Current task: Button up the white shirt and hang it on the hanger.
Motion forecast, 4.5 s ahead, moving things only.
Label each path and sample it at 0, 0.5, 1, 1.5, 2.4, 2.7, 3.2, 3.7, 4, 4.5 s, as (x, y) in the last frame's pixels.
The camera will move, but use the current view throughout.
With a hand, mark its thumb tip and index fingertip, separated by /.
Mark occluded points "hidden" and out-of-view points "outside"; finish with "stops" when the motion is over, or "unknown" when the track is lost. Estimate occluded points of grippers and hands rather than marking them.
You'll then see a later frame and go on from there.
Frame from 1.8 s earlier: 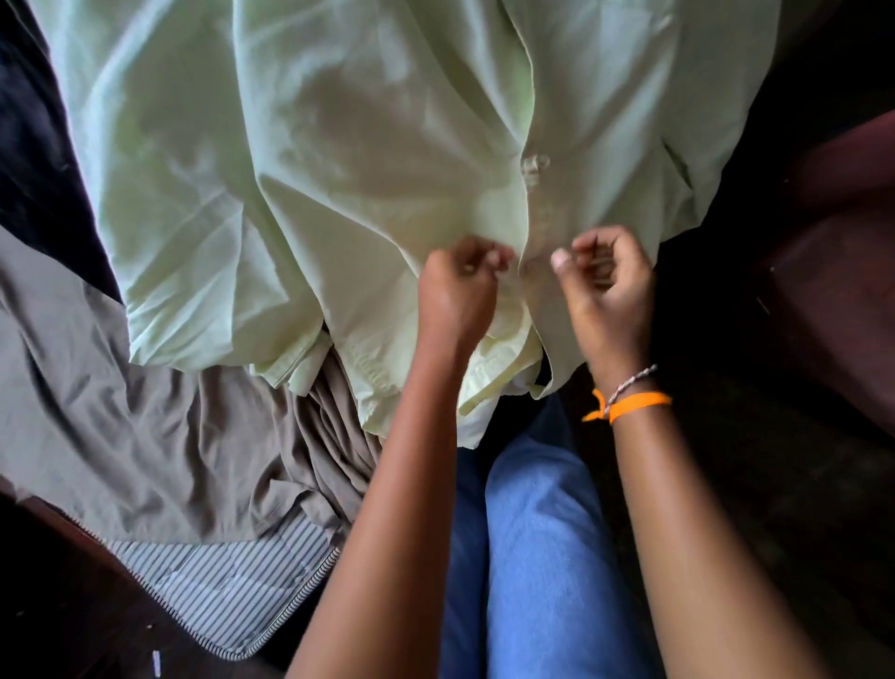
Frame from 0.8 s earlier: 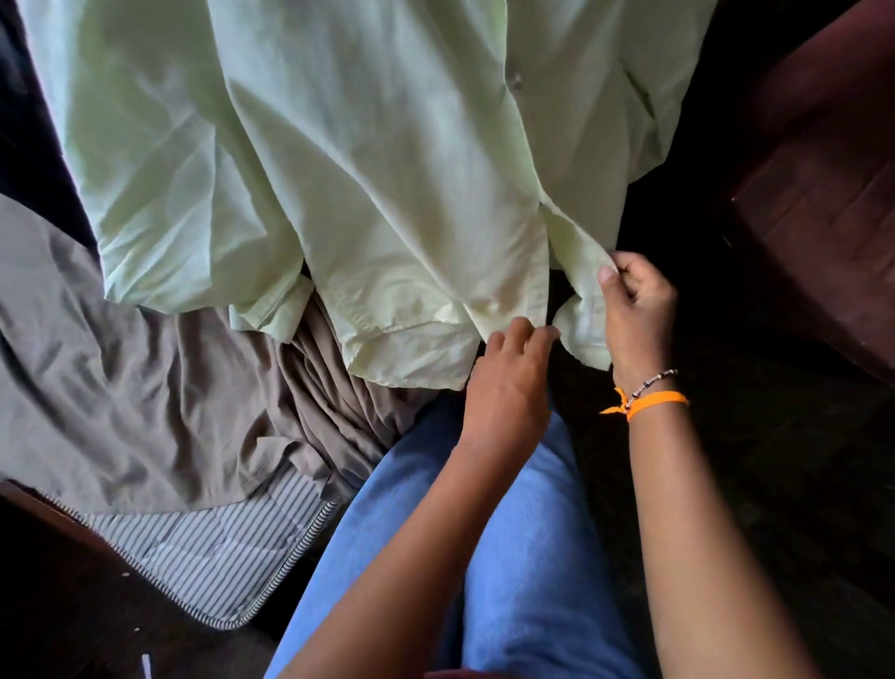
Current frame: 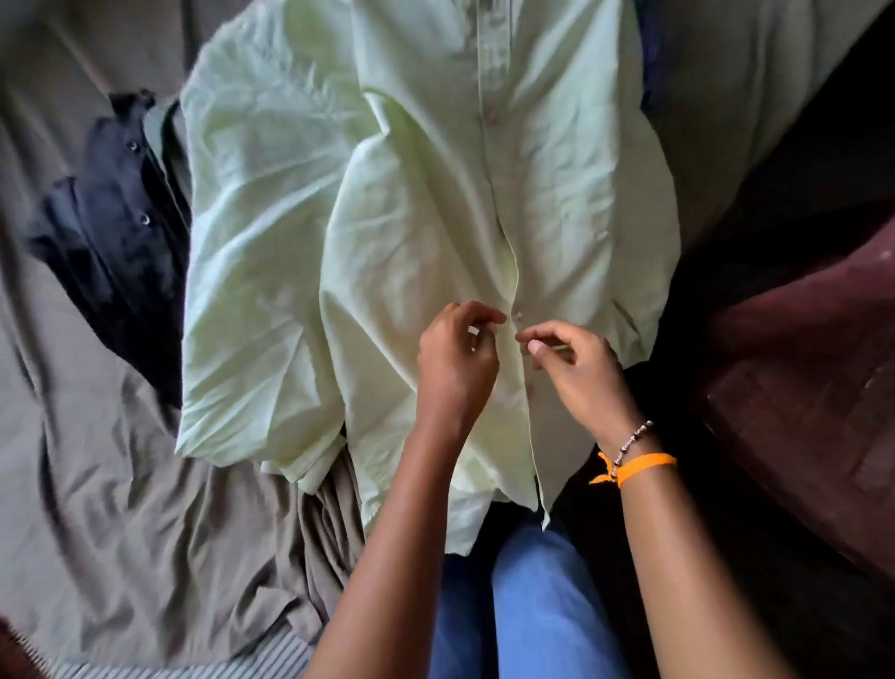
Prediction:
pale white button-up shirt: (441, 245) (441, 245) (452, 195) (420, 114) outside outside outside outside outside outside
left hand: (484, 328)/(504, 321) (457, 85)/(464, 36) (471, 44)/outside outside outside outside outside outside outside outside
right hand: (530, 345)/(513, 341) (518, 60)/(483, 3) outside outside outside outside outside outside outside outside

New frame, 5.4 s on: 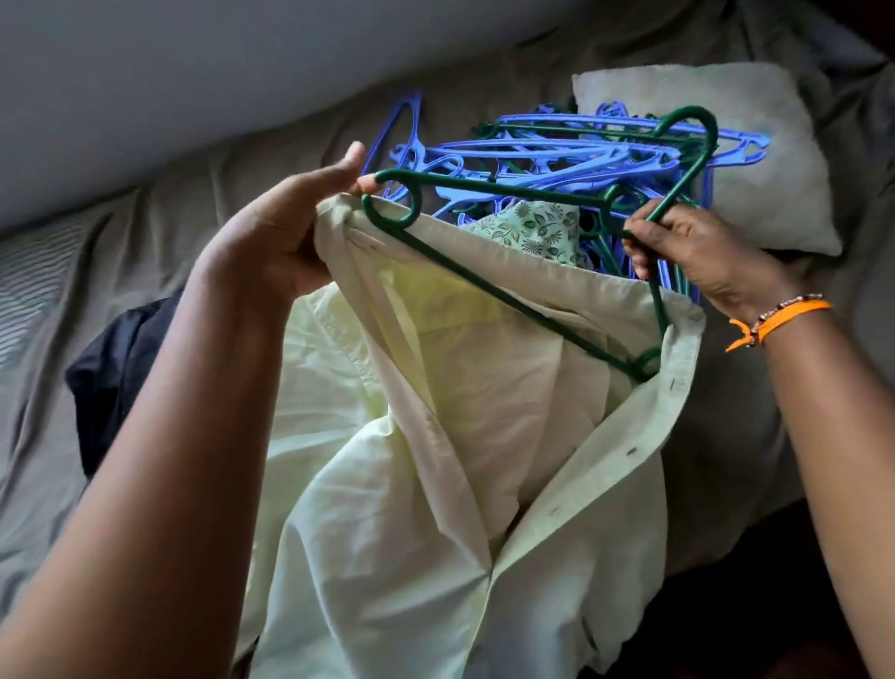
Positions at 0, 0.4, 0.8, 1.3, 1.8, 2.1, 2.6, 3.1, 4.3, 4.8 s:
pale white button-up shirt: (454, 462) (481, 464) (486, 441) (503, 426) (444, 439) (467, 443) (457, 441) (439, 452) (439, 492) (441, 487)
green plastic hanger: (566, 245) (572, 283) (570, 258) (547, 259) (525, 232) stops
left hand: (375, 157)/(392, 193) (388, 186)/(401, 185) (403, 173)/(411, 166) (432, 154)/(449, 132) (499, 340)/(443, 335) (451, 259)/(435, 261) (501, 390)/(466, 376) (473, 436)/(461, 436) (513, 401)/(522, 387) (527, 398)/(526, 404)
right hand: (627, 226)/(626, 237) (621, 254)/(622, 265) (624, 230)/(625, 239) (567, 216)/(571, 234) (613, 363)/(660, 370) (672, 298)/(672, 317) (564, 330)/(584, 336) (565, 432)/(581, 422) (553, 407)/(561, 411) (535, 408)/(543, 407)

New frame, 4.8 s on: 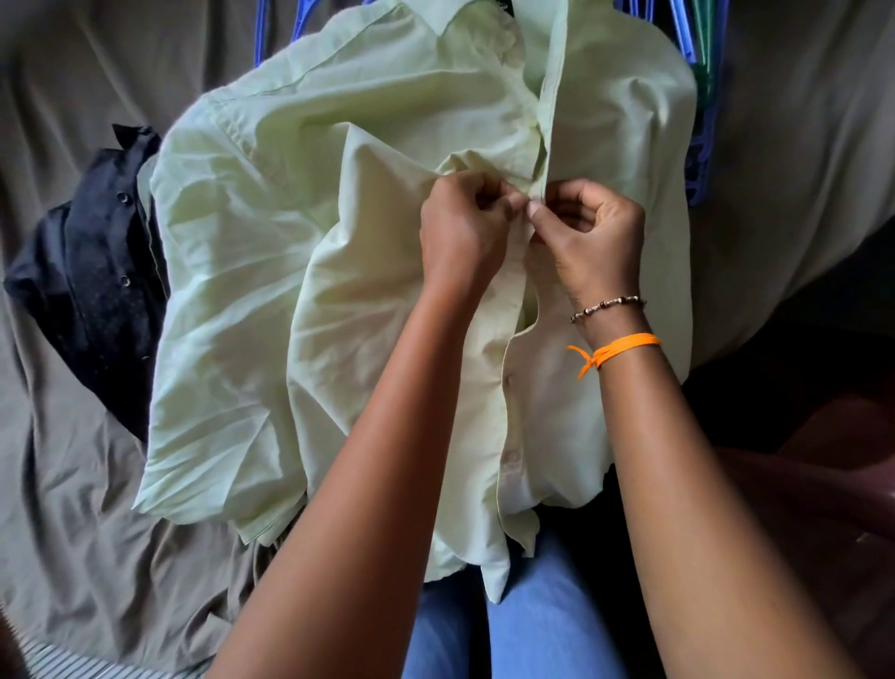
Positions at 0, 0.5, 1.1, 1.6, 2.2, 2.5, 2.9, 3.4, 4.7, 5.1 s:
pale white button-up shirt: (420, 287) (423, 293) (417, 291) (419, 293) (413, 281) (414, 278) (417, 273) (413, 273) stops
left hand: (516, 196)/(516, 203) (509, 204)/(515, 213) (519, 211)/(516, 214) (528, 201)/(520, 210) (470, 223)/(526, 196) (487, 107)/(510, 85) (520, 125)/(519, 114) (526, 130)/(531, 125) (519, 135)/(524, 128) (499, 42)/(519, 22)
right hand: (528, 205)/(536, 197) (512, 209)/(521, 203) (517, 216)/(530, 214) (520, 215)/(535, 201) (528, 112)/(552, 115) (562, 93)/(568, 104) (562, 104)/(579, 107) (548, 127)/(554, 117) (538, 132)/(542, 129) (526, 3)/(528, 30)

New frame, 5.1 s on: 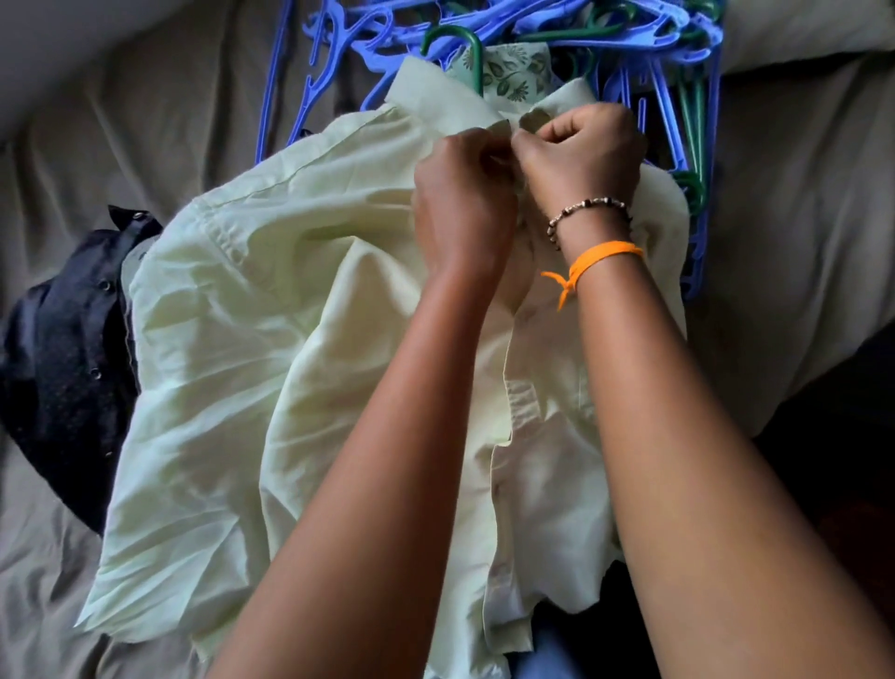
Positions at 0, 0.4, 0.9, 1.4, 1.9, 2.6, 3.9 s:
pale white button-up shirt: (399, 371) (401, 367) (400, 366) (395, 368) (404, 372) (400, 373) (408, 388)
green plastic hanger: (468, 53) (468, 53) (468, 53) (468, 53) (468, 53) (468, 53) outside
left hand: (495, 162)/(515, 142) (509, 151)/(502, 156) (509, 151)/(512, 148) (512, 160)/(514, 159) (501, 170)/(507, 174) (513, 156)/(521, 182) (362, 107)/(353, 64)
right hand: (522, 125)/(525, 148) (525, 151)/(532, 155) (528, 145)/(540, 146) (512, 159)/(525, 152) (510, 165)/(519, 170) (532, 147)/(528, 161) (477, 33)/(489, 55)

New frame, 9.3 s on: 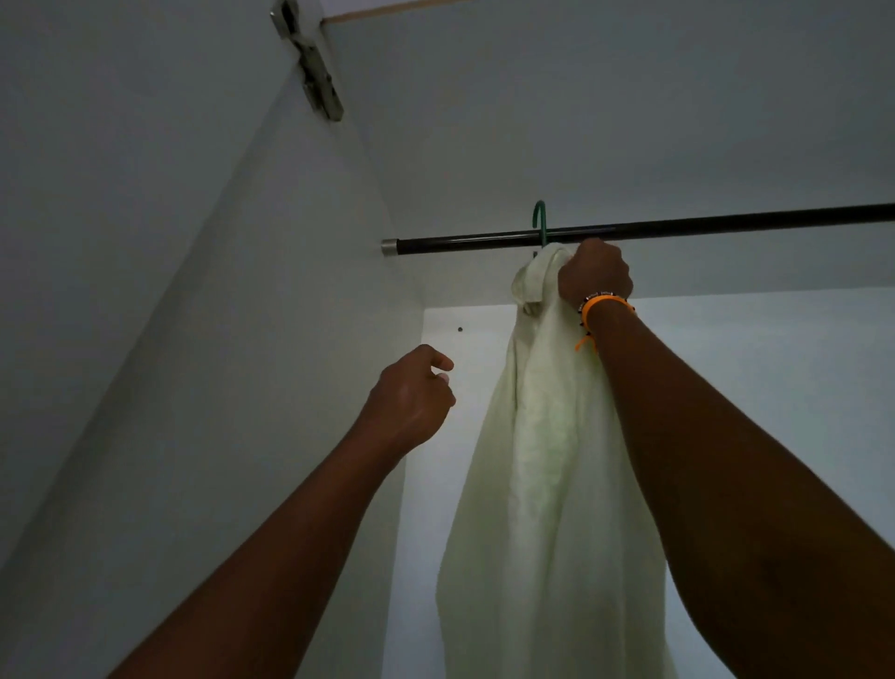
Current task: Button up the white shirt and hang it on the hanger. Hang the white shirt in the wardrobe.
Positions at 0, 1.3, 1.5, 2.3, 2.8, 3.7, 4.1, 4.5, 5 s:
pale white button-up shirt: (552, 483) outside outside hidden hidden hidden hidden hidden hidden
green plastic hanger: (540, 231) (431, 245) hidden hidden hidden hidden hidden hidden hidden
left hand: (435, 374)/(453, 365) outside outside unknown
right hand: (574, 262)/(582, 261) outside unknown

